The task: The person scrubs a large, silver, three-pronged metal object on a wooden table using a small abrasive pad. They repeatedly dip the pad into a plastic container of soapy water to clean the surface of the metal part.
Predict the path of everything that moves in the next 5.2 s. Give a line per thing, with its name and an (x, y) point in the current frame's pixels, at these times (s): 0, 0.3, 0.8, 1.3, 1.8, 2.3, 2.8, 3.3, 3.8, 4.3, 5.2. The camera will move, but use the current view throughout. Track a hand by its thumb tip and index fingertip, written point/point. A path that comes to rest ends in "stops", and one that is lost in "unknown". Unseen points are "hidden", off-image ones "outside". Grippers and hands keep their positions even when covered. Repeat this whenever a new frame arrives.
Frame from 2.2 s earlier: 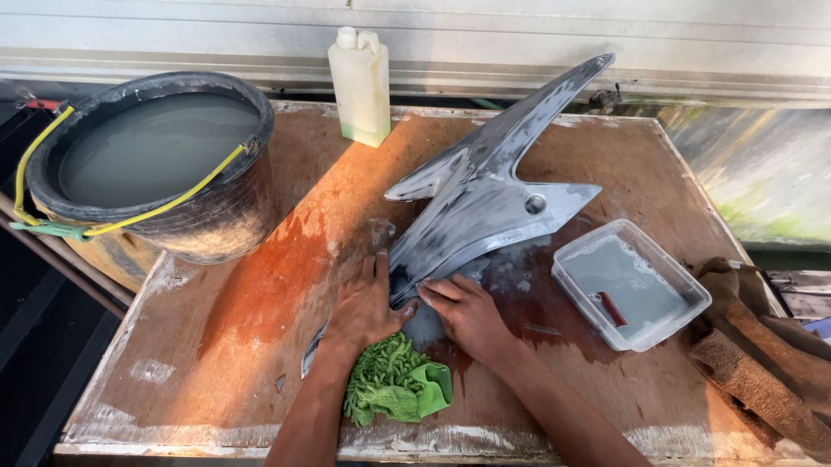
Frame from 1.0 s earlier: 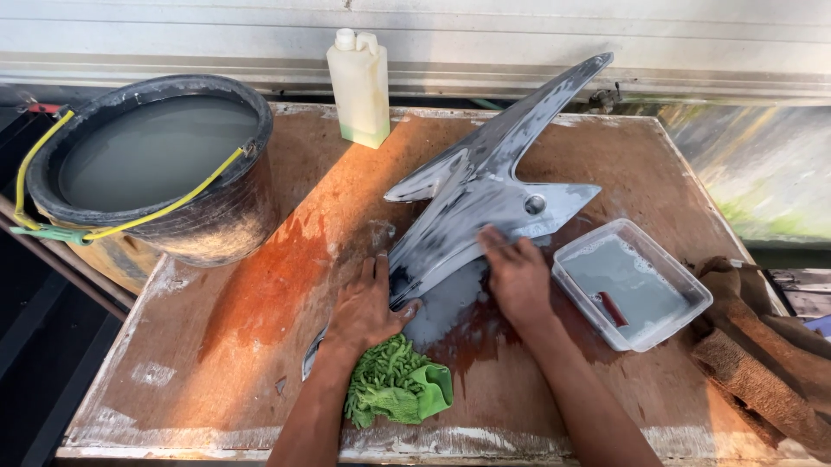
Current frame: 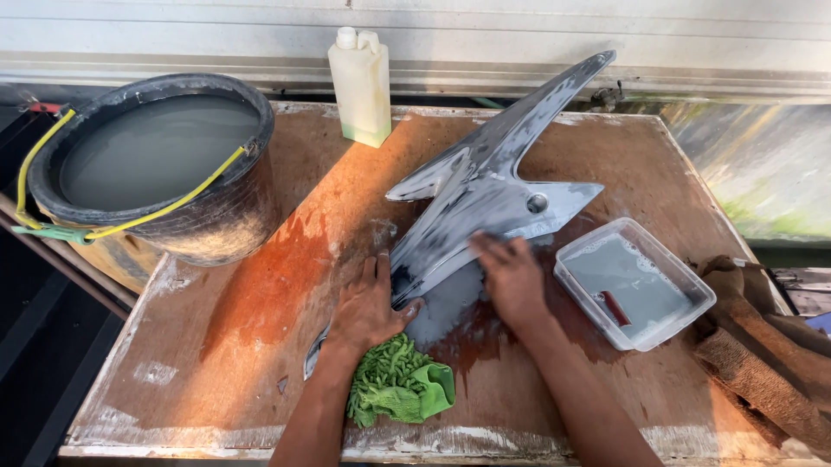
small abrasive pad: (480, 243) (451, 258) (447, 261) (453, 259) (464, 254) (471, 249) (467, 258) (471, 255) (472, 252) (479, 247) (500, 239)
right hand: (490, 264)/(469, 244) (468, 277)/(437, 261) (463, 283)/(436, 266) (470, 275)/(436, 258) (477, 277)/(450, 259) (480, 277)/(461, 254) (479, 276)/(457, 262) (475, 268)/(462, 257) (479, 270)/(463, 257) (482, 265)/(466, 250) (505, 263)/(492, 240)

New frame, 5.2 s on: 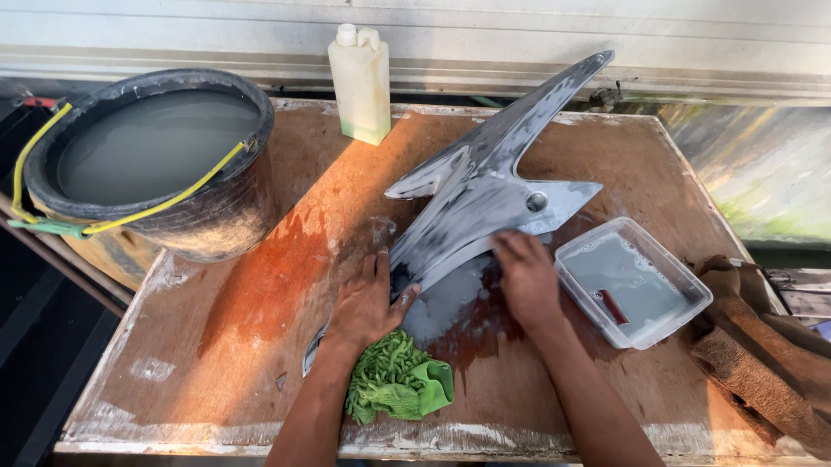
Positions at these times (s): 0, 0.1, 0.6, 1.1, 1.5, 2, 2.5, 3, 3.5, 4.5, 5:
small abrasive pad: (501, 239) (514, 233) (519, 230) (518, 226) (520, 221) (523, 226) (515, 235) (500, 239) (474, 251) (465, 258) (461, 267)
right hand: (506, 263)/(493, 240) (518, 260)/(506, 234) (519, 247)/(509, 233) (519, 249)/(508, 226) (523, 253)/(512, 223) (528, 245)/(514, 222) (520, 254)/(505, 235) (508, 255)/(490, 236) (486, 269)/(462, 259) (478, 274)/(454, 264) (477, 285)/(452, 272)

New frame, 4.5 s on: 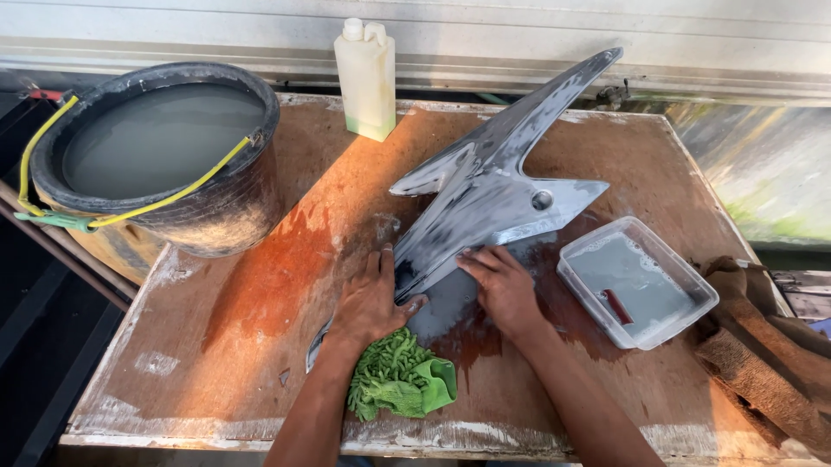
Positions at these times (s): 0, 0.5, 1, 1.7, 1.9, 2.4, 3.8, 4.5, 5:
small abrasive pad: (466, 256) (462, 265) (453, 274) (437, 281) (478, 251) (475, 246) (490, 236) (445, 273) (451, 272)
right hand: (479, 272)/(455, 262) (478, 283)/(453, 269) (467, 291)/(443, 281) (457, 293)/(432, 286) (492, 271)/(469, 253) (487, 263)/(466, 253) (498, 253)/(482, 239) (466, 299)/(436, 280) (476, 300)/(448, 281)

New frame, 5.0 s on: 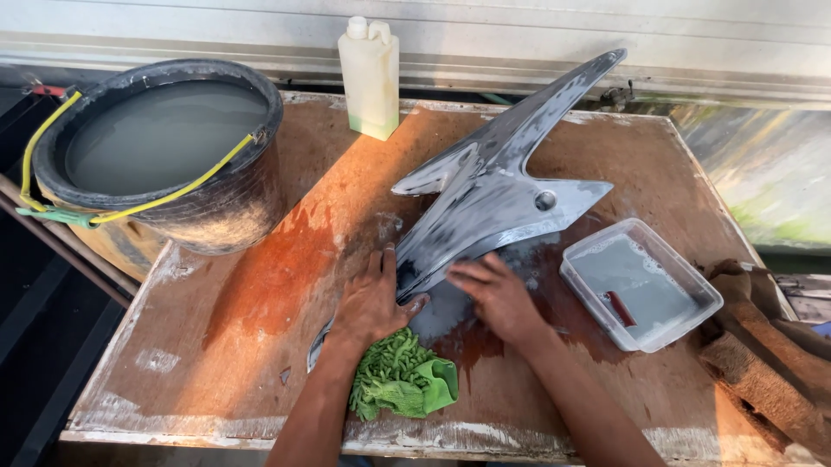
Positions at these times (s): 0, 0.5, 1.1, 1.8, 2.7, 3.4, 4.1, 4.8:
small abrasive pad: (454, 270) (478, 253) (495, 245) (458, 268) (463, 259) (434, 283) (472, 256) (434, 281)
left hand: (420, 298)/(387, 249) (421, 296)/(387, 248) (423, 298)/(387, 249) (424, 297)/(389, 249) (403, 274)/(389, 249) stops
right hand: (480, 298)/(452, 279) (491, 278)/(469, 260) (496, 270)/(483, 249) (475, 288)/(452, 279) (481, 281)/(453, 265) (452, 298)/(428, 291) (489, 275)/(467, 258) (450, 293)/(426, 287)

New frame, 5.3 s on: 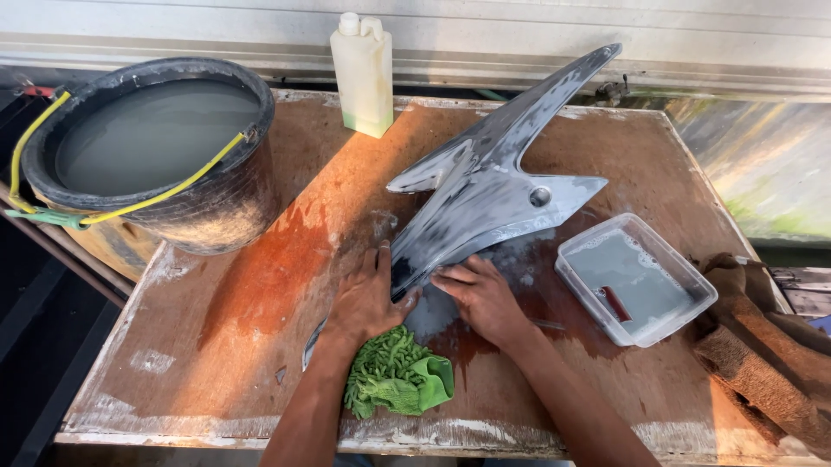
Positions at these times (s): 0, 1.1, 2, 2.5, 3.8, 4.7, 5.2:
silver three-pronged panel: (473, 200) (472, 201) (476, 205) (465, 210) stops
small abrasive pad: (438, 274) (453, 260) (508, 241) (520, 237) (514, 244) stops
left hand: (413, 288)/(382, 249) (416, 295)/(381, 248) (422, 300)/(389, 238) (407, 297)/(381, 239) (415, 286)/(398, 225) stops
right hand: (455, 288)/(429, 277) (467, 278)/(444, 269) (508, 256)/(496, 245) (519, 252)/(510, 243) (517, 259)/(505, 246) (508, 259)/(496, 251) (510, 257)/(501, 245)

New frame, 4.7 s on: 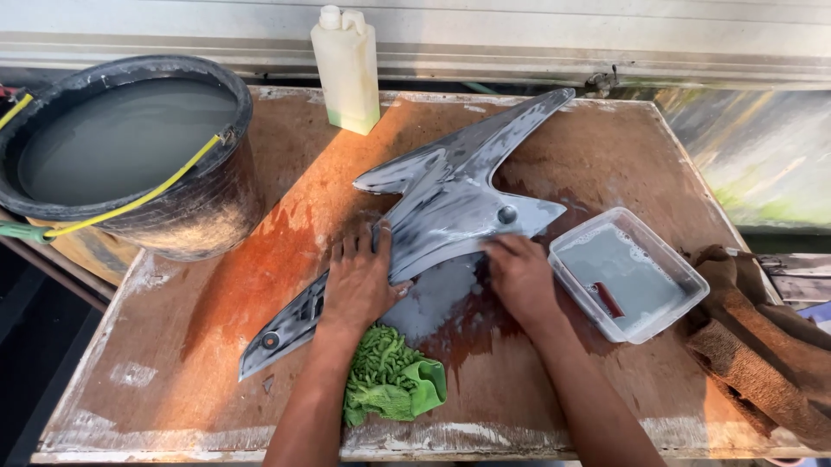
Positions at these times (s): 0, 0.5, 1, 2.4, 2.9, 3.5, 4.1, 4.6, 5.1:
small abrasive pad: (491, 243) (494, 237) (491, 238) (469, 244) (458, 245) (502, 237) (488, 241) (470, 245) (483, 245)
right hand: (493, 255)/(481, 247) (495, 253)/(486, 241) (493, 252)/(482, 238) (470, 257)/(460, 242) (459, 267)/(447, 247) (499, 252)/(488, 246) (492, 257)/(478, 244) (473, 265)/(459, 249) (485, 260)/(474, 247)

